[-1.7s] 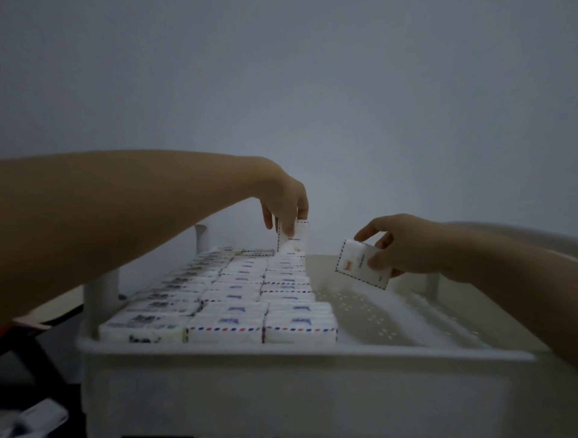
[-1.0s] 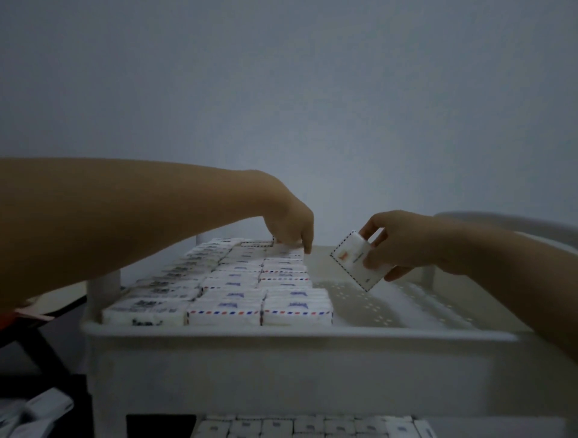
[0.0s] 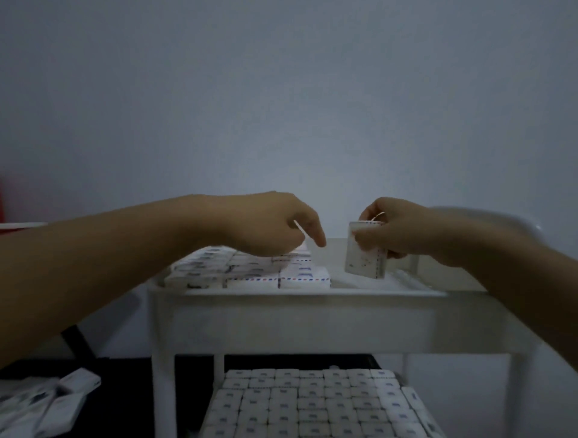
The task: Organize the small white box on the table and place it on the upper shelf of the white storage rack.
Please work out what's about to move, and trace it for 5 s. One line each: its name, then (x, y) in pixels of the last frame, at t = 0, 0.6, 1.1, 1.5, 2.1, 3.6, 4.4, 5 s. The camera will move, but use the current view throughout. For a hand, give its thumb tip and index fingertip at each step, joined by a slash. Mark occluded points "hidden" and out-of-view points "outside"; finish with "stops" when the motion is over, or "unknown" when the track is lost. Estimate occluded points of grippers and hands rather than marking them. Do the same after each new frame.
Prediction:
small white box with striped border: (366, 249) (347, 264) hidden hidden hidden hidden (348, 276) (348, 276)
small white box with striped border: hidden hidden hidden hidden hidden outside (209, 187) (296, 186)
small white box with striped border: hidden hidden hidden hidden hidden outside (328, 186) (339, 247)
left hand: (296, 231)/(329, 246) (283, 297)/(328, 266) (214, 337)/(255, 303) outside outside outside (199, 165)/(205, 152) (294, 171)/(295, 162)
right hand: (351, 234)/(354, 227) (325, 263)/(346, 273) (316, 227)/(323, 213) outside outside outside (314, 168)/(315, 198) (334, 233)/(332, 270)

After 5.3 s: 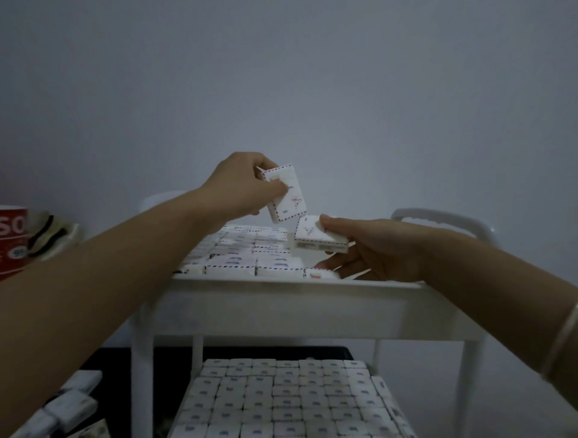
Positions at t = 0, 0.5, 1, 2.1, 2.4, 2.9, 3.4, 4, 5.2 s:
small white box with striped border: (284, 193) (309, 202) (330, 259) hidden hidden hidden hidden hidden hidden
small white box with striped border: (322, 234) (340, 219) (350, 205) hidden hidden hidden hidden hidden hidden
small white box with striped border: outside outside outside outside outside outside outside outside (291, 180)
small white box with striped border: hidden hidden hidden hidden hidden outside outside outside (355, 199)
left hand: (284, 180)/(285, 172) (313, 197)/(314, 187) (335, 260)/(329, 251) (268, 221)/(269, 229) (141, 289)/(146, 291) outside outside outside (278, 178)/(285, 157)
right hand: (319, 219)/(315, 249) (344, 199)/(321, 233) (348, 191)/(329, 214) (319, 208)/(307, 234) (197, 288)/(191, 282) outside outside outside (351, 184)/(362, 170)

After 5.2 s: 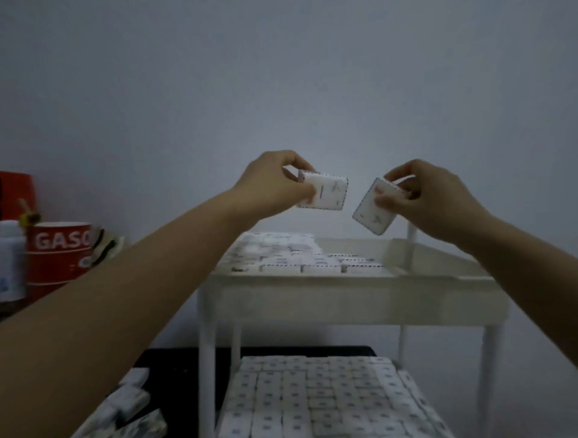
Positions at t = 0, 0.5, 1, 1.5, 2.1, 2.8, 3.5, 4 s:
small white box with striped border: (322, 191) (342, 248) hidden hidden hidden hidden hidden hidden
small white box with striped border: (380, 206) (389, 228) (346, 248) hidden hidden hidden hidden hidden
small white box with striped border: hidden hidden hidden hidden hidden hidden (86, 414) (113, 399)
left hand: (312, 190)/(317, 172) (351, 244)/(349, 237) (327, 226)/(341, 240) (296, 193)/(316, 201) (218, 193)/(232, 199) (154, 225)/(168, 219) outside outside
right hand: (375, 193)/(384, 180) (383, 213)/(385, 203) (340, 239)/(330, 235) (337, 225)/(329, 229) (335, 238)/(331, 247) (278, 219)/(269, 225) (114, 421)/(112, 409) (126, 396)/(142, 380)

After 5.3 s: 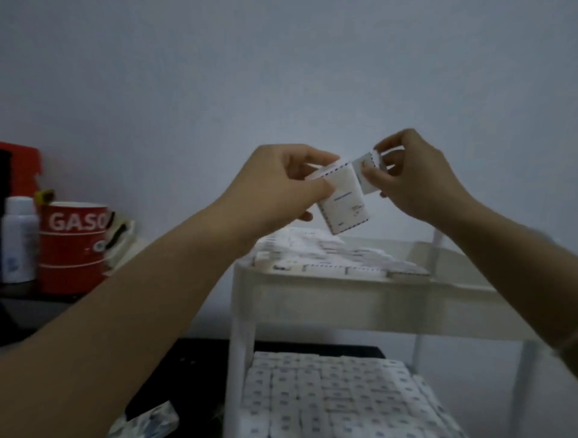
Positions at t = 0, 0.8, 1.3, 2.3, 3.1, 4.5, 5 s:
small white box with striped border: (339, 197) (358, 248) hidden hidden hidden hidden hidden
small white box with striped border: (368, 172) (377, 229) hidden hidden hidden hidden hidden
small white box with striped border: (40, 427) (40, 427) (40, 427) (40, 427) (43, 418) (348, 196) (359, 223)
small white box with striped border: (130, 369) (130, 369) (130, 369) (130, 369) (131, 371) (405, 200) (386, 199)
left hand: (326, 183)/(343, 162) (351, 233)/(369, 246) (339, 212)/(363, 232) outside/(30, 421) (53, 417)/(41, 396) (339, 191)/(346, 166) (358, 217)/(361, 198)
right hand: (363, 161)/(376, 148) (371, 216)/(373, 210) (370, 235)/(359, 229) (138, 390)/(147, 369) (123, 384)/(145, 365) (391, 177)/(400, 174) (383, 178)/(385, 178)

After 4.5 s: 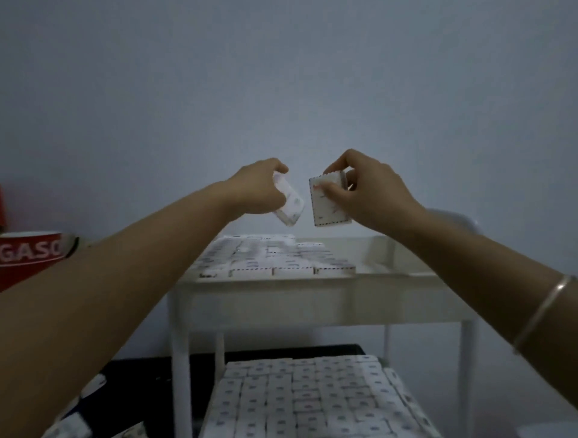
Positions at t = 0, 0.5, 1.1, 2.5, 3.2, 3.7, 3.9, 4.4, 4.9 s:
small white box with striped border: (288, 200) (310, 224) (301, 239) hidden hidden hidden hidden hidden hidden
small white box with striped border: (330, 199) (333, 199) (316, 235) hidden hidden hidden hidden hidden hidden
small white box with striped border: outside outside outside outside outside outside outside outside (56, 364)
small white box with striped border: outside outside outside outside outside outside outside (42, 396) (16, 325)
left hand: (280, 196)/(288, 171) (309, 218)/(313, 200) (299, 238)/(305, 231) (205, 214)/(219, 228) outside outside outside outside (56, 372)/(79, 342)
right hand: (318, 178)/(328, 174) (328, 179)/(333, 178) (301, 209)/(327, 224) (200, 224)/(207, 249) (104, 418)/(107, 417) (72, 426)/(88, 431) (75, 423)/(84, 419) (60, 380)/(66, 359) (80, 257)/(115, 261)

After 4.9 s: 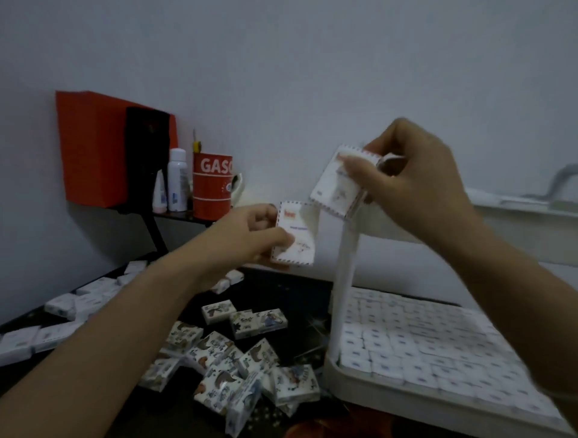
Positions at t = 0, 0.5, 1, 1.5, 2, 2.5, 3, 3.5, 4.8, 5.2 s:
small white box with striped border: (295, 233) (471, 155) (460, 162) (450, 183) hidden hidden hidden hidden hidden hidden
small white box with striped border: (345, 182) (551, 130) (537, 156) (484, 152) (473, 170) (456, 181) hidden hidden hidden hidden
small white box with striped border: hidden hidden hidden hidden hidden hidden hidden hidden (123, 361) (135, 320)
small white box with striped border: hidden hidden hidden hidden hidden hidden hidden hidden (178, 345) (194, 304)
left hand: (291, 239)/(298, 225) (465, 143)/(460, 139) (456, 156)/(455, 146) (448, 179)/(455, 179) (442, 176)/(444, 180) (440, 164)/(439, 170) (439, 161)/(441, 169) (362, 181)/(383, 191) (124, 369)/(126, 325) (136, 327)/(122, 278)
right hand: (341, 153)/(369, 158) (541, 116)/(553, 114) (510, 152)/(521, 144) (473, 145)/(474, 138) (460, 170)/(456, 164) (461, 180)/(431, 179) (462, 181)/(449, 176) (403, 165)/(399, 174) (169, 352)/(184, 329) (181, 305)/(184, 288)

